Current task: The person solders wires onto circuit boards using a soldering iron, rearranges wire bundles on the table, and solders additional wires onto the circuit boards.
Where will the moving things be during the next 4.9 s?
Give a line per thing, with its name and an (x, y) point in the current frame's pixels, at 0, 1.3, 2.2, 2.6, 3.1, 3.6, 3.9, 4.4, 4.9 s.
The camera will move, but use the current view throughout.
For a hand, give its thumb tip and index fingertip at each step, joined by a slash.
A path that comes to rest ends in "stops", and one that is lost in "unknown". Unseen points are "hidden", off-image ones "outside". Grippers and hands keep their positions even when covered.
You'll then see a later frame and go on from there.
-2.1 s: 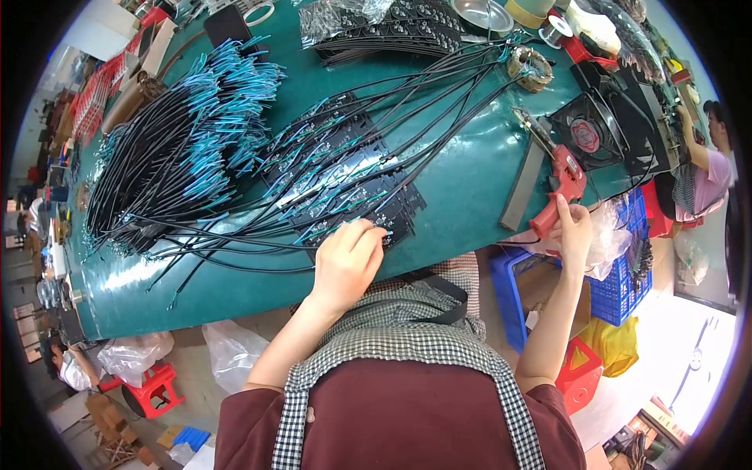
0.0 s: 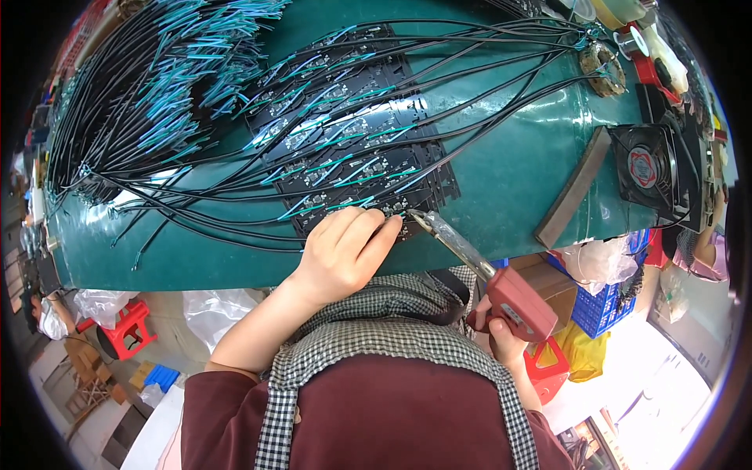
red soldering gun: (515, 296) (520, 293) (511, 288) (538, 293) (567, 214) (557, 130) (562, 138) (557, 136) (550, 118)
left hand: (382, 236)/(392, 219) (383, 221)/(392, 209) (374, 220)/(390, 204) (375, 218)/(390, 204) (381, 222)/(392, 202) (255, 240)/(222, 174) (161, 164)/(133, 106) (154, 124)/(134, 69) (298, 230)/(287, 133)
right hand: (486, 328)/(495, 276) (499, 322)/(497, 272) (480, 319)/(490, 273) (499, 326)/(509, 277) (585, 243)/(549, 193) (573, 152)/(538, 109) (575, 159)/(546, 114) (570, 162)/(542, 117) (564, 143)/(524, 98)

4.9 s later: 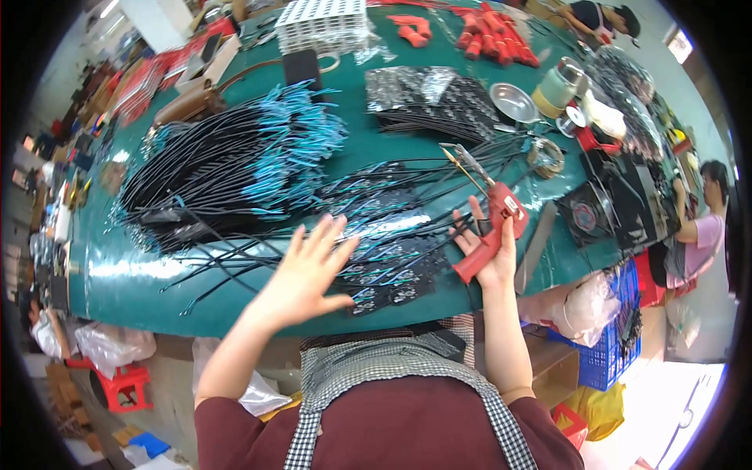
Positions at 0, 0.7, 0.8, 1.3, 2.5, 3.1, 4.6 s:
red soldering gun: (503, 206) (546, 231) (550, 237) (575, 269) (516, 208) (497, 194) (494, 218)
circuit board panel with many soldered cables: (378, 233) (378, 233) (378, 233) (390, 236) hidden outside hidden
left hand: (345, 292)/(347, 226) (440, 196)/(438, 142) (452, 197)/(450, 145) (460, 163)/(456, 156) unknown
right hand: (513, 219)/(486, 197) (554, 244)/(534, 216) (557, 253)/(538, 225) (579, 289)/(565, 260) (522, 223)/(503, 198) (510, 194)/(492, 172) (503, 230)/(478, 211)

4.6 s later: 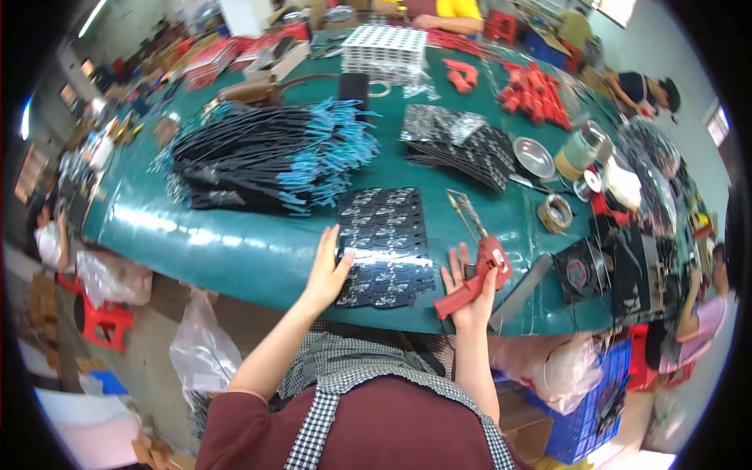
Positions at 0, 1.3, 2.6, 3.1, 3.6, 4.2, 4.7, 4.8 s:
red soldering gun: (491, 256) (530, 285) (545, 254) hidden hidden (579, 305) (580, 320) (584, 312)
black circuit board panel: (383, 247) (433, 254) stops
left hand: (349, 255)/(335, 230) (368, 258)/(373, 227) (304, 192)/(307, 177) (245, 184)/(237, 174) (210, 176)/(211, 168) (182, 117)/(184, 123) (160, 145)/(161, 141) (163, 187)/(165, 178)
right hand: (496, 268)/(479, 248) (530, 291)/(530, 272) (557, 260)/(553, 234) (590, 337)/(586, 316) (581, 334)/(577, 308) (584, 321)/(581, 290) (583, 330)/(580, 305) (584, 329)/(584, 300)

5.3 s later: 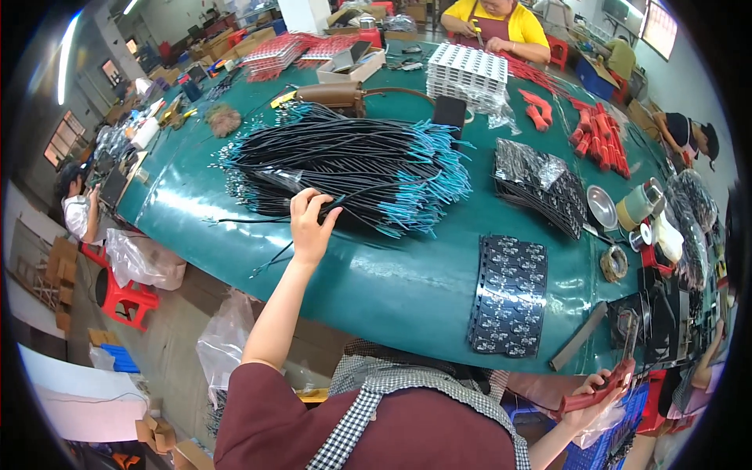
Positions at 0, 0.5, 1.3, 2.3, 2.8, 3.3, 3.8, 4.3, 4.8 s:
red soldering gun: (622, 372) (620, 348) (619, 345) (564, 307) (561, 310) (558, 312) (565, 313) (558, 319) (554, 325)
single black cable with blue leads: (320, 221) (333, 241) (359, 264) stops
single black cable with blue leads: (308, 222) (325, 234) (326, 244) (430, 245) stops
left hand: (339, 209)/(330, 198) (331, 240)/(333, 235) (333, 242)/(332, 237) (478, 267)/(493, 257) (484, 269)/(497, 260) (483, 268)/(496, 259) (483, 267)/(495, 258) (482, 273)/(495, 264) (480, 273)/(495, 264)
right hand: (618, 390)/(618, 364) (623, 365)/(618, 339) (620, 361)/(614, 335) (552, 317)/(551, 305) (548, 321)/(547, 312) (545, 323)/(544, 314) (549, 323)/(553, 309) (545, 329)/(545, 317) (539, 334)/(539, 325)

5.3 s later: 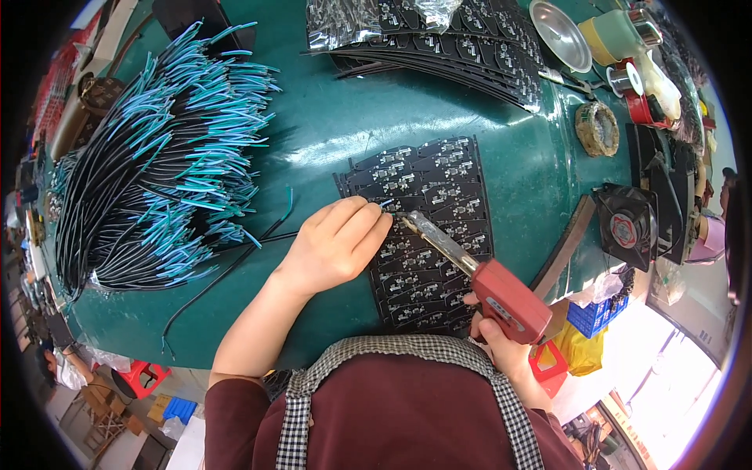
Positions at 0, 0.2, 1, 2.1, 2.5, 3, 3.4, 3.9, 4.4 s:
red soldering gun: (505, 295) (529, 292) (571, 279) (542, 264) (553, 270) (543, 280) (540, 280) (529, 290) (575, 300)
single black cable with blue leads: (230, 268) (230, 268) (270, 240) (293, 235) (293, 233) (296, 232) (294, 233) (296, 230) (292, 218)
single black cable with blue leads: (280, 237) (274, 239) (298, 232) stops
left hand: (369, 236)/(385, 215) (367, 236)/(383, 216) (386, 184)/(400, 169) (418, 212)/(438, 188) (418, 211)/(439, 189) (425, 221)/(443, 204) (423, 214)/(441, 202) (424, 213)/(442, 201) (430, 225)/(449, 200)
right hand: (480, 320)/(484, 286) (502, 320)/(506, 277) (553, 305)/(555, 264) (523, 289)/(518, 267) (535, 294)/(532, 258) (525, 304)/(524, 274) (527, 304)/(518, 276) (508, 310)/(511, 278) (563, 315)/(560, 286)

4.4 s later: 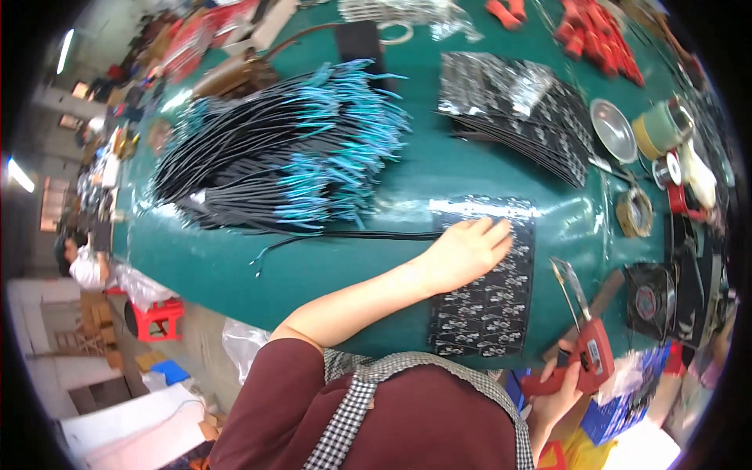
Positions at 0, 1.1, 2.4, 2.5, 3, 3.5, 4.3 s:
red soldering gun: (592, 349) (586, 368) (581, 372) (581, 373) (577, 366) (577, 363) (567, 361)
single black cable with blue leads: (376, 235) (363, 225) stops
loose bundle of black cables with blue leads: (253, 127) (253, 128) (251, 120) (242, 112) (232, 105) (250, 126) (149, 160)
taped bundle of black cables with blue leads: (249, 209) (249, 209) (249, 209) (249, 209) (249, 209) (249, 209) (222, 278)
left hand: (486, 257)/(503, 240) (255, 116)/(260, 104) (240, 146)/(238, 110) (224, 135)/(218, 108) (209, 142)/(205, 111) (233, 144)/(228, 123) (128, 192)/(108, 168)
right hand: (579, 359)/(581, 337) (568, 379)/(581, 356) (567, 385)/(579, 364) (565, 386)/(578, 364) (558, 379)/(570, 358) (561, 377)/(566, 359) (551, 377)/(561, 352)

